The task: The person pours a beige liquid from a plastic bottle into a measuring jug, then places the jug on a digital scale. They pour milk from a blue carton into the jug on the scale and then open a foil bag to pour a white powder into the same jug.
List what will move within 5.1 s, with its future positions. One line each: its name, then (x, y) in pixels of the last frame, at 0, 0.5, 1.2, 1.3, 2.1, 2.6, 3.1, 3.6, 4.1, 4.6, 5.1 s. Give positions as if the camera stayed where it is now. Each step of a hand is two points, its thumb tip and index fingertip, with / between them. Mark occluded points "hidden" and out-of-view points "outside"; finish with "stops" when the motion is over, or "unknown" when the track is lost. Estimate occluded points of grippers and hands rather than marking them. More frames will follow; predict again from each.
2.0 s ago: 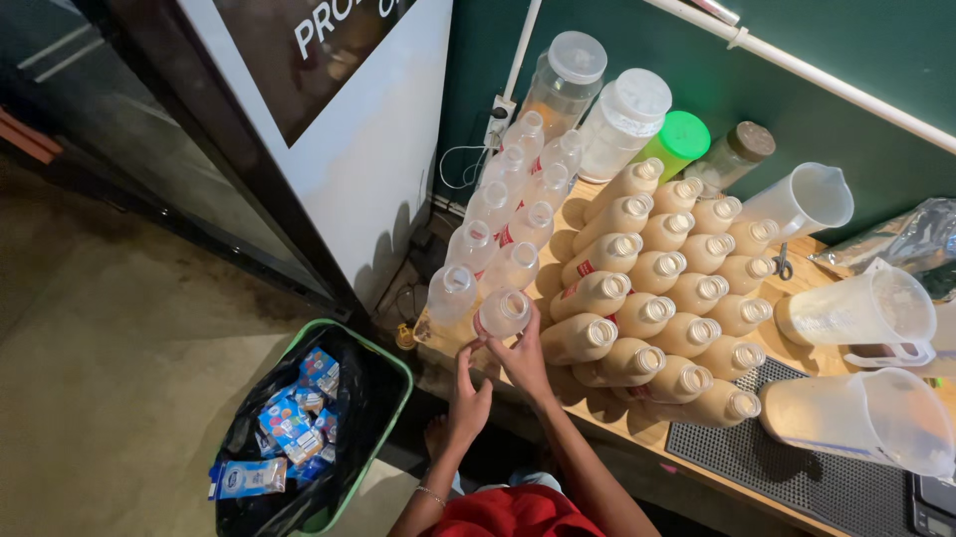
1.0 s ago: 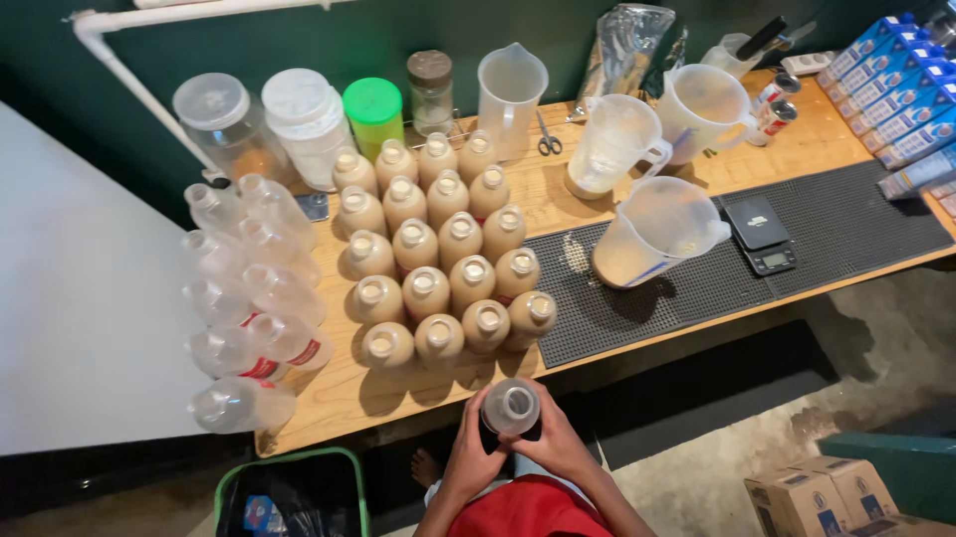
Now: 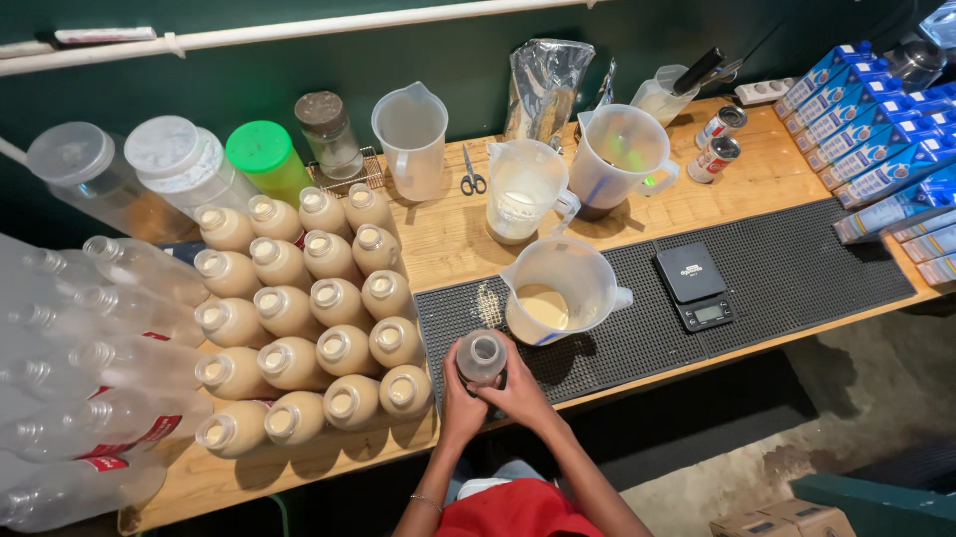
clear plastic bottle with red label: (481, 359) (482, 350) (496, 322) (494, 320) (499, 314) stops
large wide translucent measuring jug: (559, 292) (559, 292) (555, 291) (557, 293) (583, 269) (611, 257) (617, 252) (617, 249) (615, 245) (614, 240) (609, 238)
left hand: (502, 380)/(458, 340) (506, 362)/(462, 326) (517, 329)/(481, 298) (514, 328)/(481, 297) (523, 327)/(491, 288) (528, 328)/(499, 288) stops
right hand: (467, 388)/(488, 327) (622, 330)/(608, 313) (607, 271)/(584, 262) (610, 268)/(583, 257) (601, 234)/(579, 214) (595, 236)/(579, 209) (582, 240)/(568, 213) (574, 238)/(560, 212) (568, 238)/(553, 213) (561, 237)/(548, 211) (552, 241)/(539, 213)

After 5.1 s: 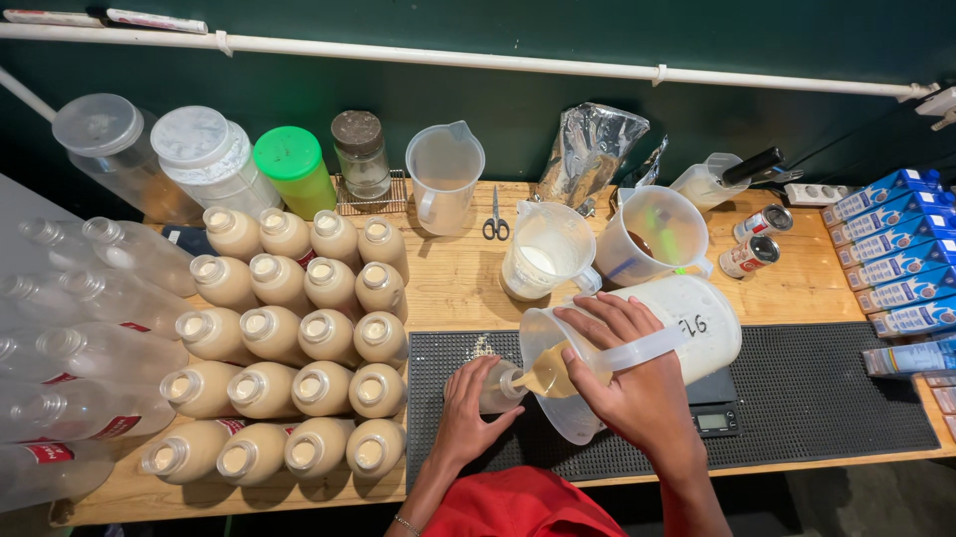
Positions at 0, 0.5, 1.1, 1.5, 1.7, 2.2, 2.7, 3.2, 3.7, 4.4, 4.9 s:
clear plastic bottle with red label: (497, 388) (497, 387) (496, 387) (496, 387) (497, 387) (496, 388) (492, 390) (488, 393) (489, 394) (484, 393) (478, 368)
large wide translucent measuring jug: (627, 355) (628, 353) (622, 345) (619, 343) (618, 342) (615, 341) (610, 342) (608, 352) (616, 376) (605, 382) (567, 365)
left hand: (522, 408)/(499, 359) (522, 408)/(497, 359) (520, 407)/(496, 357) (519, 406)/(495, 357) (520, 406)/(495, 357) (520, 406)/(492, 357) (517, 406)/(487, 358) (510, 407)/(481, 362) (509, 409)/(485, 362) (504, 410)/(478, 362) (504, 381)/(464, 336)
right hand: (564, 351)/(556, 315) (560, 351)/(551, 314) (547, 353)/(539, 315) (539, 358)/(532, 317) (536, 359)/(528, 318) (525, 362)/(520, 321) (511, 370)/(507, 328) (519, 371)/(516, 329) (550, 368)/(548, 327) (565, 359)/(559, 322) (629, 362)/(612, 335)

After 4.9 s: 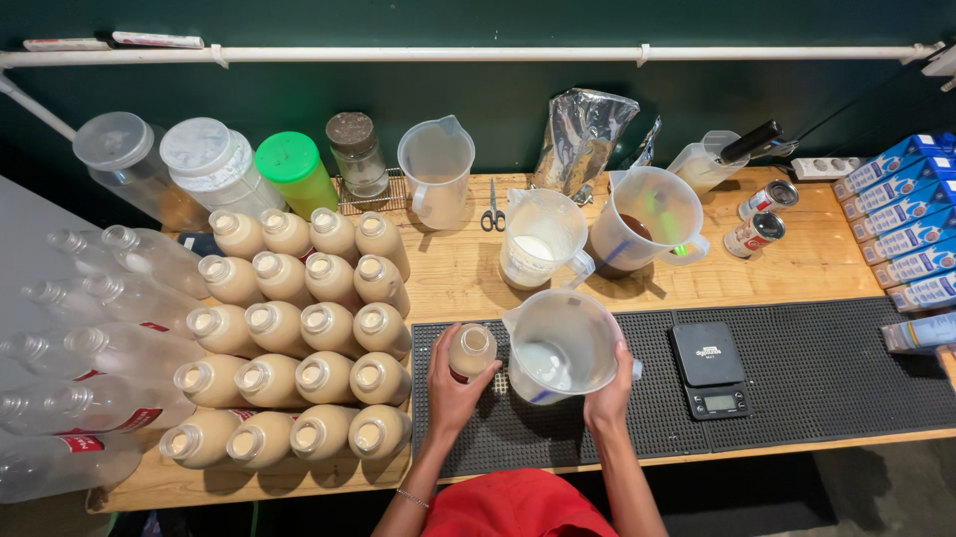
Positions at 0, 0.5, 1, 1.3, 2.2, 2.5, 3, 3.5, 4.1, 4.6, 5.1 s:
clear plastic bottle with red label: (471, 352) (454, 293) (430, 261) (431, 266) (427, 252) stops
large wide translucent measuring jug: (562, 348) (559, 351) (561, 352) (561, 355) (559, 352) (565, 356) (730, 367) (778, 337) (765, 335) stops
left hand: (498, 364)/(458, 322) (479, 296)/(434, 273) (455, 258)/(409, 245) (453, 285)/(414, 280) (462, 305)/(467, 303) (510, 369)/(513, 347) (687, 370)/(682, 344) (749, 351)/(729, 327) (747, 358)/(722, 330) (722, 397)/(697, 368) (706, 406)/(678, 366)
right hand: (621, 342)/(606, 317) (621, 355)/(599, 329) (619, 357)/(603, 330) (621, 358)/(602, 332) (619, 356)/(604, 332) (632, 358)/(606, 337) (834, 378)/(791, 345) (891, 332)/(836, 310) (859, 356)/(820, 338) (744, 396)/(744, 380) (737, 388)/(741, 389)

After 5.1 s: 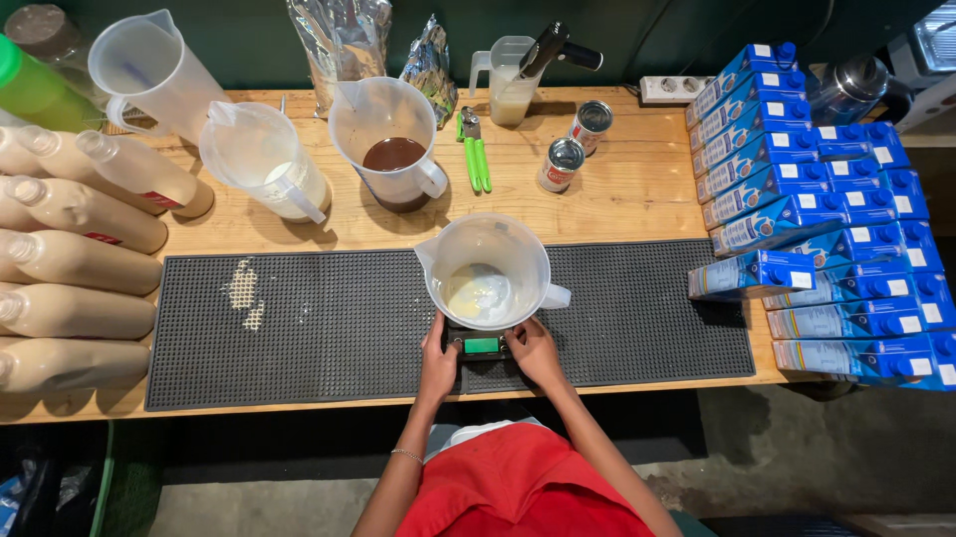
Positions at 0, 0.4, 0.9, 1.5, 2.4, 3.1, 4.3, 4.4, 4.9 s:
large wide translucent measuring jug: (487, 276) (487, 276) (487, 276) (437, 263) (350, 249) (336, 246) stops
left hand: (457, 350)/(441, 307) (445, 351)/(437, 305) (434, 317)/(422, 281) (387, 302)/(382, 265) (317, 295)/(305, 263) (393, 338)/(392, 322) (116, 247)/(122, 230) (73, 207)/(78, 189) (47, 56)/(32, 29)
right hand: (507, 332)/(514, 333) (516, 334)/(519, 330) (559, 315)/(560, 291) (532, 282)/(505, 262) (443, 242)/(417, 233) (510, 308)/(505, 297) (174, 256)/(163, 242) (150, 212)/(149, 196) (109, 103)/(124, 107)

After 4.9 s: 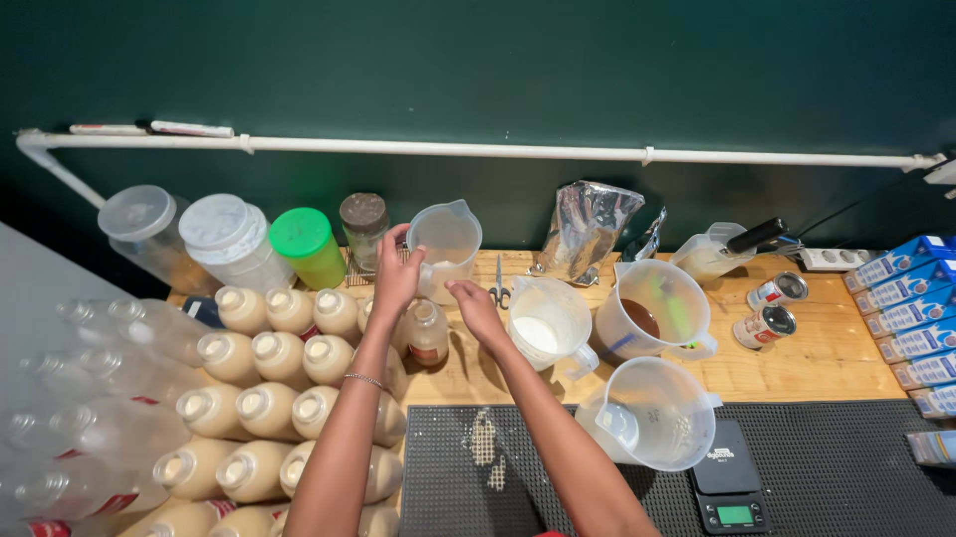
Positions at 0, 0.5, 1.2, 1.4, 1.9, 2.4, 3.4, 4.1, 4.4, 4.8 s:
tall empty translucent measuring jug: (444, 248) (451, 251) (487, 248) (570, 295) outside (822, 534) (799, 500) (824, 490) (813, 480) (826, 475)
left hand: (423, 248)/(408, 226) (431, 230)/(417, 215) (424, 219)/(468, 187) (506, 287)/(532, 237) outside/(927, 483) outside/(834, 497) (900, 498)/(879, 467) (905, 457)/(890, 441) (884, 453)/(844, 415) (875, 452)/(843, 415)
right hand: (448, 281)/(443, 280) (434, 285)/(433, 291) (513, 343)/(508, 351) (637, 436)/(609, 423) outside outside outside outside (876, 535)/outside (893, 527)/(875, 519)

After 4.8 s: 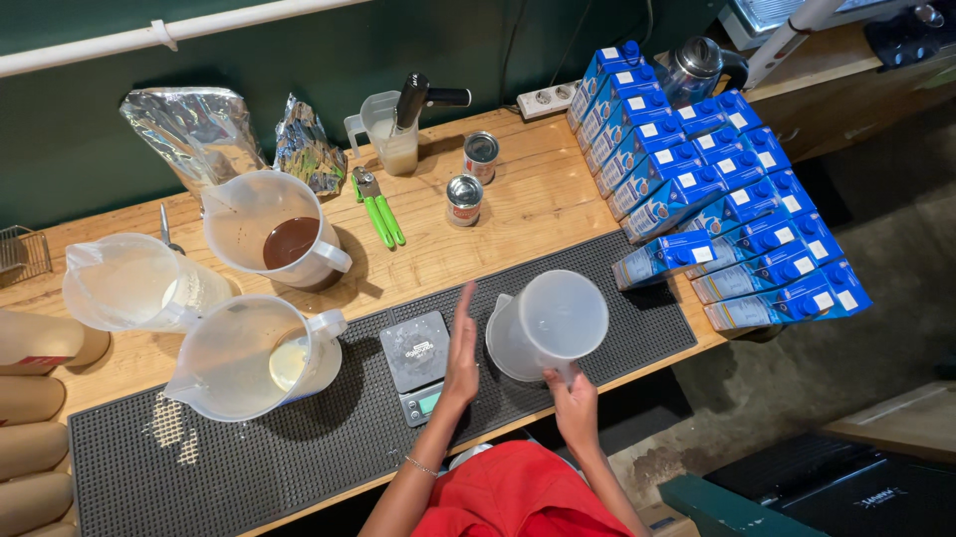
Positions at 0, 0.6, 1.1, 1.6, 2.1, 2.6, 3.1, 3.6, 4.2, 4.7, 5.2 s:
tall empty translucent measuring jug: (545, 325) (533, 328) (535, 326) (529, 320) (523, 335) (516, 339) (519, 336) (528, 336) (551, 327) (483, 366) (425, 344)
left hand: (467, 321)/(470, 284) (474, 334)/(477, 301) (464, 327)/(467, 294) (458, 329)/(465, 302) (461, 327)/(480, 303) (471, 327)/(479, 304) (498, 373)/(503, 354) (539, 382)/(531, 365) (472, 376)/(490, 354) (485, 408)/(448, 324) (440, 398)/(372, 338)
right hand: (548, 369)/(546, 363) (542, 369)/(537, 362) (546, 366)/(539, 369) (546, 356)/(546, 377) (566, 349)/(560, 376) (556, 356)/(535, 366) (546, 364)/(537, 374) (565, 359)/(557, 369) (568, 366)/(571, 376) (515, 374)/(504, 370) (473, 322)/(457, 329)

